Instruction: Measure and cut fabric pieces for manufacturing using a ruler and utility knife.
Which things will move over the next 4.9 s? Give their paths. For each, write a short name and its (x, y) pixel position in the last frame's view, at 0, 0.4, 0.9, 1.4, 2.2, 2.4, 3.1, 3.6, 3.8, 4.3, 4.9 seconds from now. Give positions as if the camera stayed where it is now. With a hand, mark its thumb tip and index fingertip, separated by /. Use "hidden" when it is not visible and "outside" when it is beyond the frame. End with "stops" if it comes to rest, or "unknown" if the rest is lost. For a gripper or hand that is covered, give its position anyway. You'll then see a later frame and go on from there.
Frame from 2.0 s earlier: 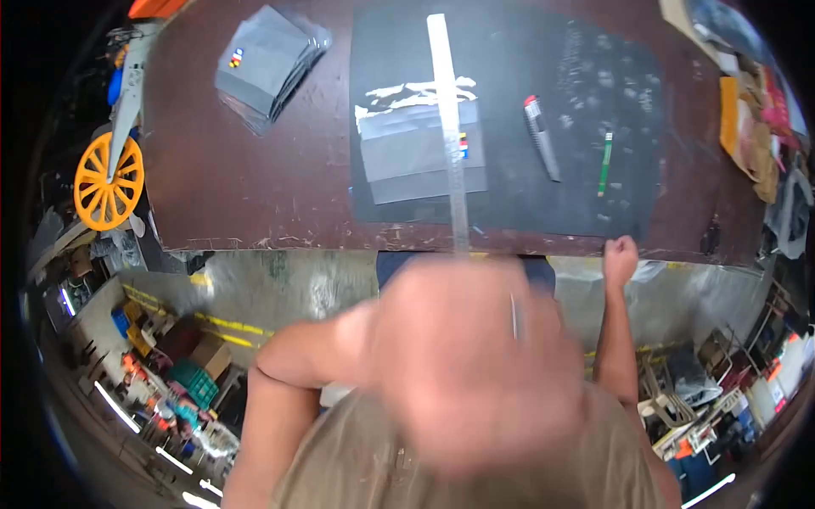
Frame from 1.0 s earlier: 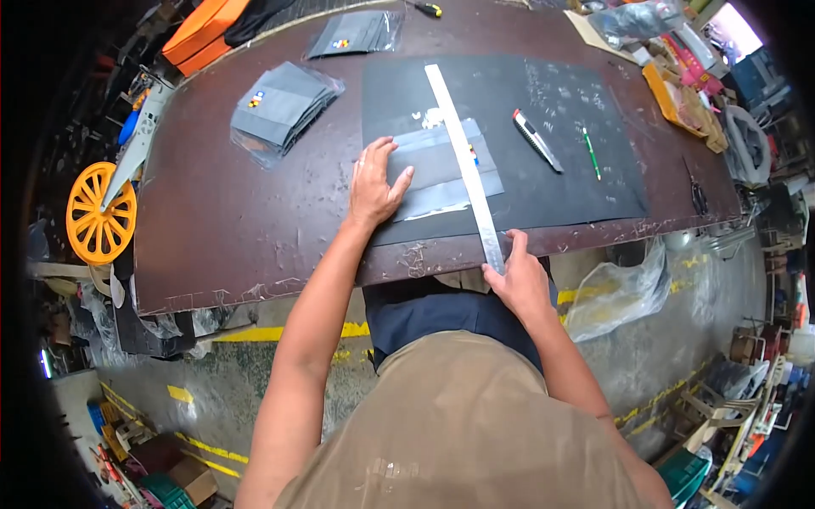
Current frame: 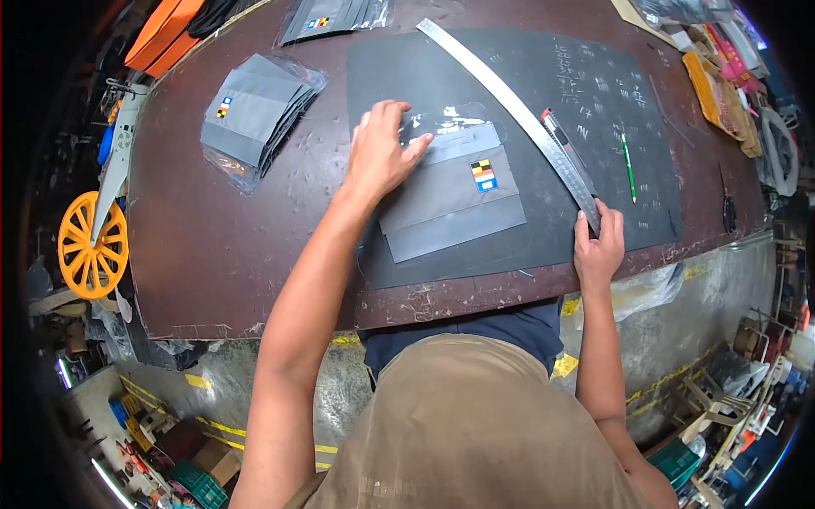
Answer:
long steel ruler: (525, 115) (527, 130) (538, 149) (543, 174) stops
grey fabric panel with flag patch and clear plastic: (446, 190) (442, 201) (446, 216) (444, 231) stops
left hand: (430, 138)/(406, 107) (449, 169)/(423, 123) (452, 178)/(433, 169) (447, 199)/(452, 197) (475, 199)/(469, 183) (474, 201)/(470, 181) (475, 201)/(478, 184) (470, 199)/(469, 189) (467, 200)/(465, 187) (470, 206)/(469, 192) (470, 201)/(471, 182)
right hand: (583, 214)/(597, 201) (582, 228)/(596, 213) (585, 239)/(599, 223) (506, 210)/(523, 170) (489, 188)/(486, 162) (487, 187)/(484, 163) (483, 194)/(483, 168) (487, 193)/(482, 173) (485, 197)/(480, 174) (486, 209)/(481, 182) (490, 202)/(486, 176)

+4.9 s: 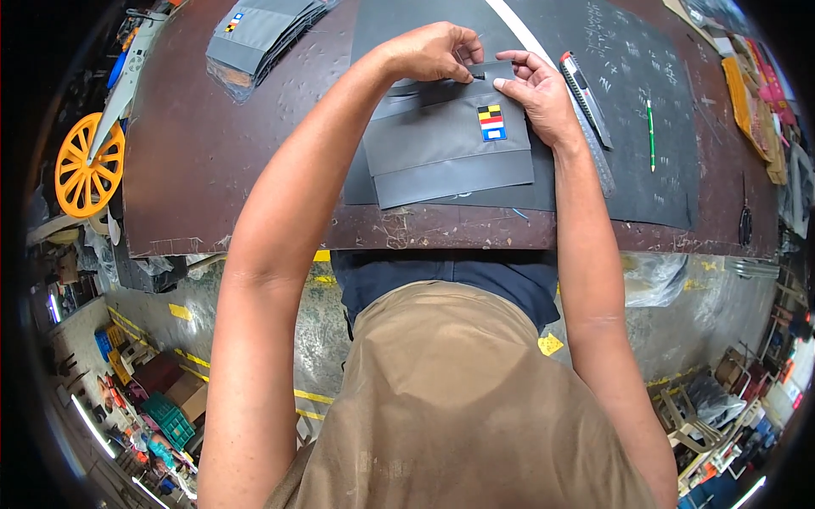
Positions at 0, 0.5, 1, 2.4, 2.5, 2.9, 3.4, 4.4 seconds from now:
grey fabric panel with flag patch and clear plastic: (447, 134) (453, 134) (455, 134) (462, 112) (471, 112) (466, 115) (456, 118) (459, 115)
left hand: (472, 81)/(476, 63) (471, 78)/(475, 65) (475, 70)/(483, 63) (362, 42)/(396, 36) (373, 41)/(416, 33) (403, 69)/(412, 51) (395, 75)/(394, 63) (500, 103)/(491, 70)
right hand: (495, 80)/(495, 56) (502, 79)/(501, 52) (504, 80)/(497, 52) (533, 56)/(525, 31) (541, 56)/(534, 33) (538, 56)/(532, 31) (536, 70)/(535, 51) (593, 189)/(592, 153)

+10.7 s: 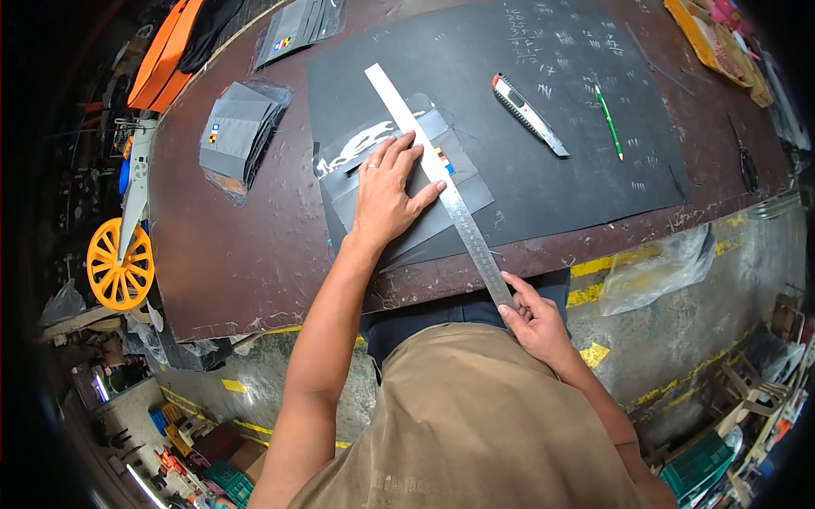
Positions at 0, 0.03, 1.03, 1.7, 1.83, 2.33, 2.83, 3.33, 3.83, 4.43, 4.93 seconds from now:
grey utility knife with red end: (530, 115) (530, 115) (494, 133) (479, 108) (438, 119) (407, 136) (407, 135) (405, 135) (398, 127) (391, 124) (391, 125)
left hand: (440, 185)/(420, 149) (440, 186)/(419, 149) (401, 192)/(379, 157) (399, 171)/(380, 140) (399, 168)/(380, 137) (398, 161)/(383, 130) (401, 158)/(385, 130) (400, 162)/(385, 131) (398, 160)/(384, 130) (392, 156)/(379, 128) (392, 156)/(378, 127)
right hand: (502, 309)/(504, 272) (503, 309)/(505, 273) (501, 133)/(492, 116) (461, 112)/(473, 95) (419, 123)/(429, 104) (402, 135)/(404, 113) (404, 134)/(405, 114) (404, 138)/(406, 117) (400, 135)/(404, 117) (396, 133)/(396, 111) (399, 135)/(395, 111)

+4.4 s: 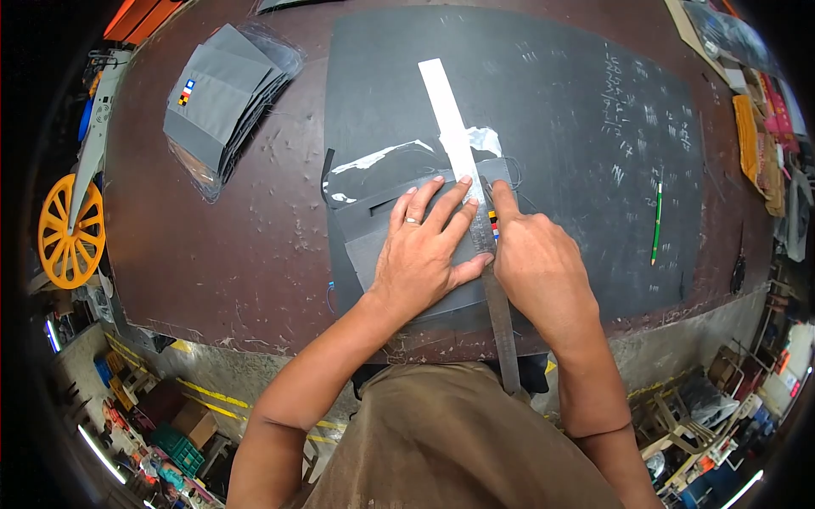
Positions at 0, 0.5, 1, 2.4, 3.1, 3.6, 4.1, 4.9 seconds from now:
long steel ruler: (481, 227) (481, 227) (481, 227) (463, 235) (546, 184) (543, 202) stops
grey fabric panel with flag patch and clear plastic: (441, 238) (441, 238) (441, 238) (441, 238) (430, 288) (398, 250) (417, 218) (396, 254)
grey utility knife with red end: (493, 207) (494, 208) (506, 232) (598, 377) (598, 377) (601, 342) (600, 378) (412, 375)
left hand: (481, 257)/(472, 205) (480, 257)/(471, 203) (493, 286)/(480, 227) (452, 388)/(433, 362) (430, 345)/(435, 318) (311, 308)/(280, 309) (384, 367)/(364, 350) (376, 351)/(363, 336)
right hand: (507, 240)/(510, 192) (510, 242)/(509, 192) (518, 268)/(524, 214) (506, 443)/(526, 434) (549, 402)/(573, 383) (593, 346)/(626, 324) (605, 368)/(594, 353) (412, 377)/(416, 361)

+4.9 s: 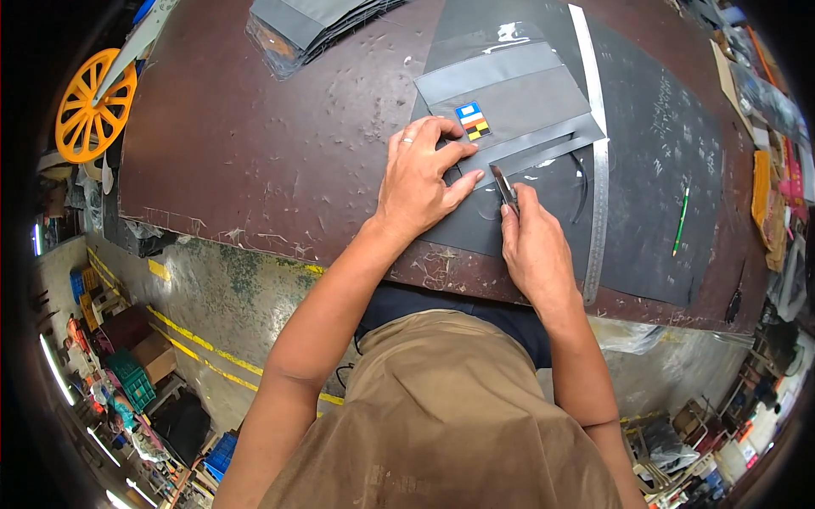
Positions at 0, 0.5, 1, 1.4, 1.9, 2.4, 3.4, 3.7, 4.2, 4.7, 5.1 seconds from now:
grey fabric panel with flag patch and clear plastic: (507, 111) (507, 111) (507, 111) (507, 111) (507, 111) (507, 111) (507, 111) (535, 130) (520, 124) (539, 129) (535, 138)
grey utility knife with red end: (512, 204) (507, 204) (509, 203) (510, 201) (504, 196) (504, 194) (559, 213) (690, 286) (676, 292) stops
right hand: (510, 208)/(515, 195) (504, 207)/(511, 196) (508, 205)/(514, 193) (509, 204)/(516, 193) (515, 217)/(518, 206) (516, 217)/(519, 204) (556, 233)/(566, 222) (681, 279)/(696, 263) (633, 286)/(650, 266) (515, 294)/(527, 264) (542, 316)/(553, 313)

